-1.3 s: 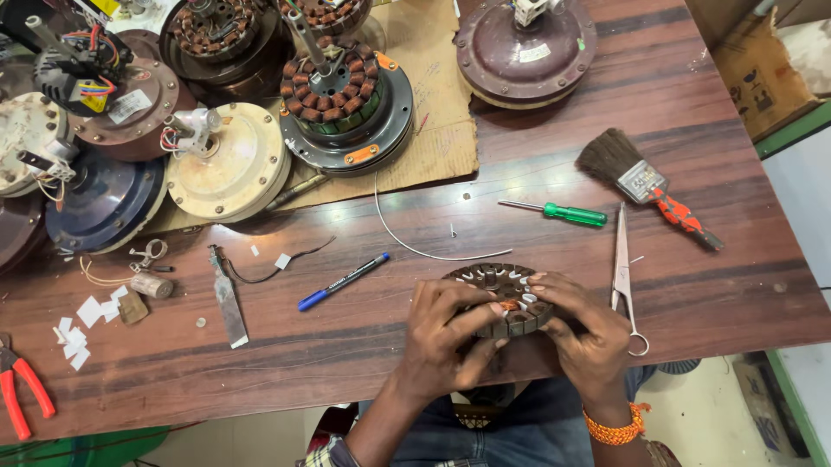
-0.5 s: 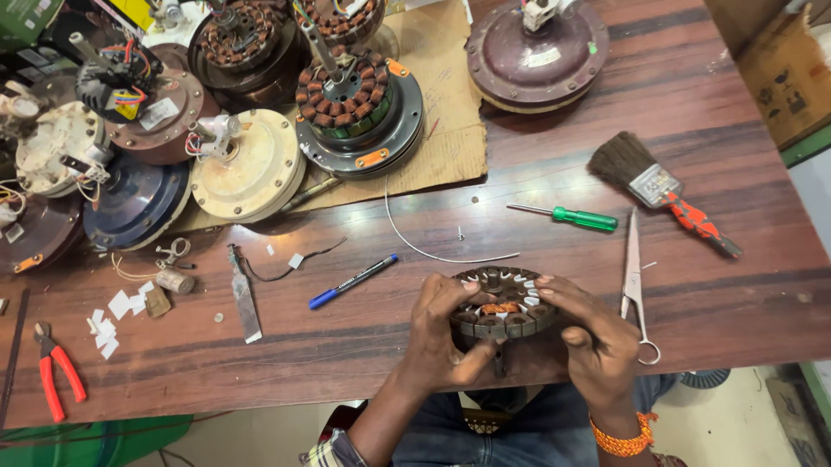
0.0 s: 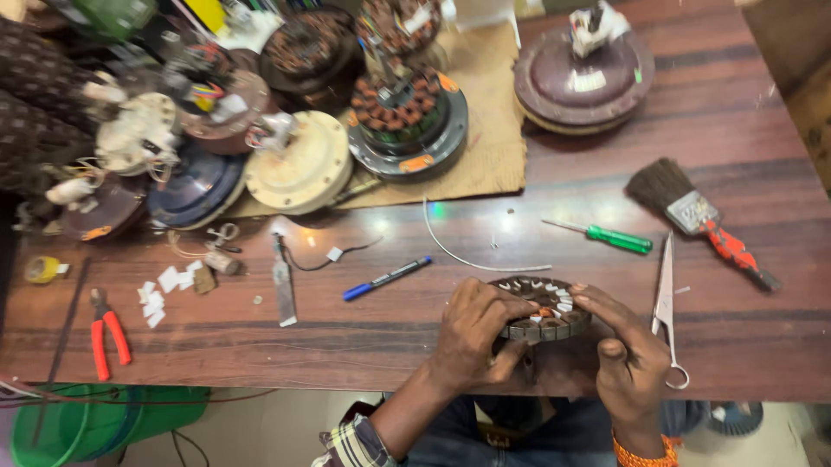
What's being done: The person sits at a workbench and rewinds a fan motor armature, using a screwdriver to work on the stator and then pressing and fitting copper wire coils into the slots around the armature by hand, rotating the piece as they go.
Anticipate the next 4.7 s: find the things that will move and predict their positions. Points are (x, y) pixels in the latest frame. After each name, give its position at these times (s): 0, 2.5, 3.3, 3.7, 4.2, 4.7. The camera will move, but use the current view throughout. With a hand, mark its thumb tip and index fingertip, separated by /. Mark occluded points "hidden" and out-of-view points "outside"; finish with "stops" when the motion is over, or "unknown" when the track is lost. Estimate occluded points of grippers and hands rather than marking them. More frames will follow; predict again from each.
slotted fan stator with shaft: (538, 309) (535, 309) (535, 309) (545, 287) (559, 286) (561, 288)
left hand: (522, 344)/(525, 306) outside unknown
right hand: (603, 341)/(584, 300) outside (647, 376)/(627, 359) (606, 316)/(616, 278) (610, 293)/(604, 271) (614, 296)/(607, 263)

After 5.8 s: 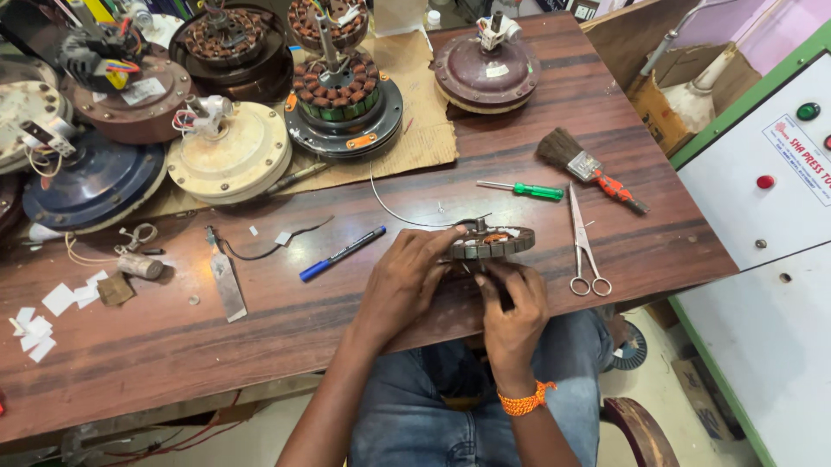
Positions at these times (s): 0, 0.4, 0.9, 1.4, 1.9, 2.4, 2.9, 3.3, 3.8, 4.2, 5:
left hand: (446, 270)/(461, 226) (443, 284)/(453, 270) (478, 299)/(492, 271) (475, 293)/(478, 279) (473, 274)/(477, 272) (482, 259)/(486, 267) (481, 265)/(487, 212) (481, 266)/(492, 226) (485, 265)/(493, 233) (494, 318)/(494, 285) (477, 271)/(479, 269)
right hand: (479, 278)/(491, 262) (496, 283)/(506, 270) (524, 300)/(521, 291) (546, 309)/(547, 302) (486, 220)/(488, 208) (502, 202)/(501, 197) (549, 193)/(549, 191) (547, 259)/(541, 254) (525, 297)/(523, 289) (509, 308)/(508, 300) (477, 236)/(483, 226)

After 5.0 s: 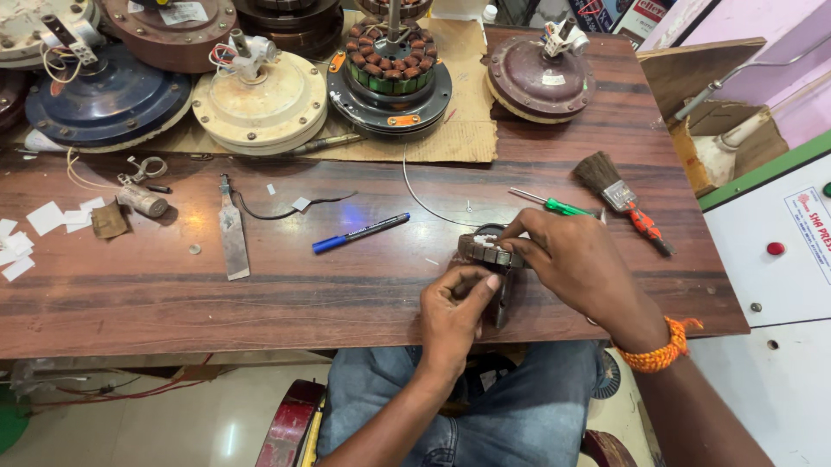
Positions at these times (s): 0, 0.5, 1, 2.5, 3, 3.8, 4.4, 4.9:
slotted fan stator with shaft: (504, 250) (515, 252) (521, 256) (513, 252) (506, 251) (525, 256) (516, 253) (515, 253)
left hand: (494, 278)/(495, 277) (508, 270)/(506, 271) (507, 276)/(524, 243) (507, 302)/(506, 288) (501, 273)/(501, 277) (507, 279)/(521, 240) (512, 322)/(540, 288) (504, 303)/(504, 290)
right hand: (505, 243)/(512, 234) (542, 224)/(548, 221) (560, 267)/(556, 271) (529, 300)/(543, 293) (515, 234)/(520, 226) (574, 271)/(576, 274) (523, 314)/(534, 313) (545, 317)/(557, 309)

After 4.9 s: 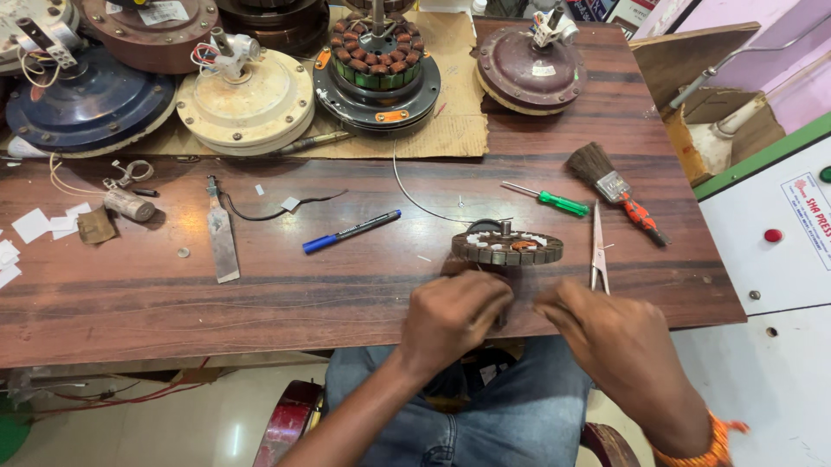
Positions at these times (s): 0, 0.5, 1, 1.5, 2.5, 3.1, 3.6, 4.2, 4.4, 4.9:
left hand: (498, 298)/(498, 285) (491, 280)/(493, 278) (503, 267)/(503, 272) (504, 275)/(523, 223) (507, 278)/(527, 253) (476, 267)/(498, 238) (480, 265)/(505, 237) (481, 301)/(510, 275) (476, 298)/(493, 277) (490, 281)/(482, 280)
right hand: (540, 311)/(552, 303) (505, 248)/(510, 240) (513, 224)/(519, 222) (563, 237)/(571, 239) (545, 292)/(550, 284) (497, 292)/(500, 282) (489, 298)/(490, 290) (490, 296)/(493, 289) (505, 304)/(507, 294) (526, 241)/(531, 236)

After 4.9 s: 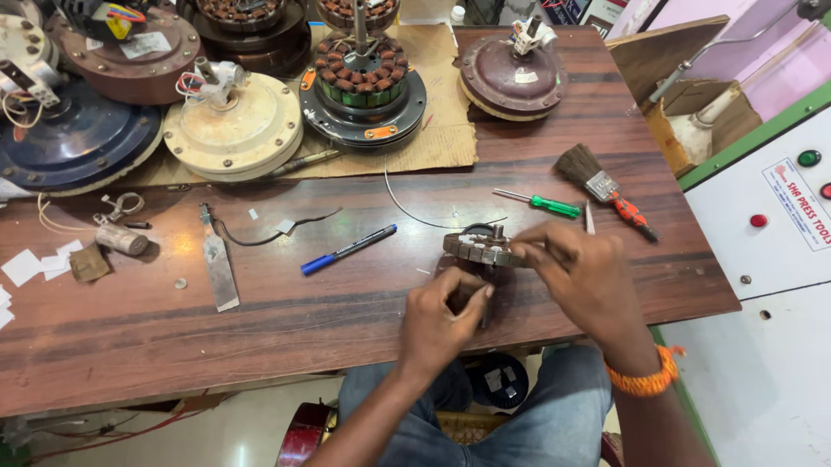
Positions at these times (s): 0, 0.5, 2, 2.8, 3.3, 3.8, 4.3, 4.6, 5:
left hand: (488, 290)/(481, 289) (490, 274)/(487, 279) (492, 293)/(516, 268) (490, 285)/(486, 276) (491, 272)/(489, 270) (494, 271)/(511, 244) (492, 268)/(507, 238) (476, 305)/(502, 286) (484, 297)/(491, 282)
right hand: (521, 249)/(526, 243) (513, 208)/(517, 204) (504, 316)/(502, 310) (506, 239)/(513, 231) (523, 224)/(526, 218) (564, 246)/(561, 244) (497, 306)/(496, 295) (496, 318)/(492, 306) (518, 331)/(522, 316)

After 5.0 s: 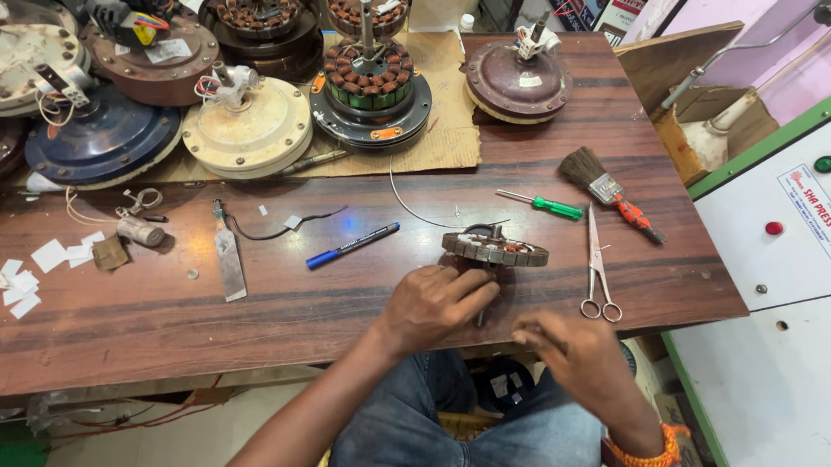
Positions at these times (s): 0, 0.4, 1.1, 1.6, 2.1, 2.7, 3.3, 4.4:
left hand: (485, 298)/(492, 283) (486, 273)/(484, 272) (501, 279)/(498, 261) (493, 276)/(503, 244) (498, 275)/(506, 244) (501, 270)/(511, 240) (483, 288)/(510, 264) (488, 269)/(487, 271)
right hand: (518, 332)/(522, 317) (507, 230)/(510, 221) (544, 218)/(548, 215) (543, 278)/(540, 274) (537, 288)/(540, 281) (541, 286)/(537, 275) (503, 303)/(498, 294) (512, 224)/(517, 221)

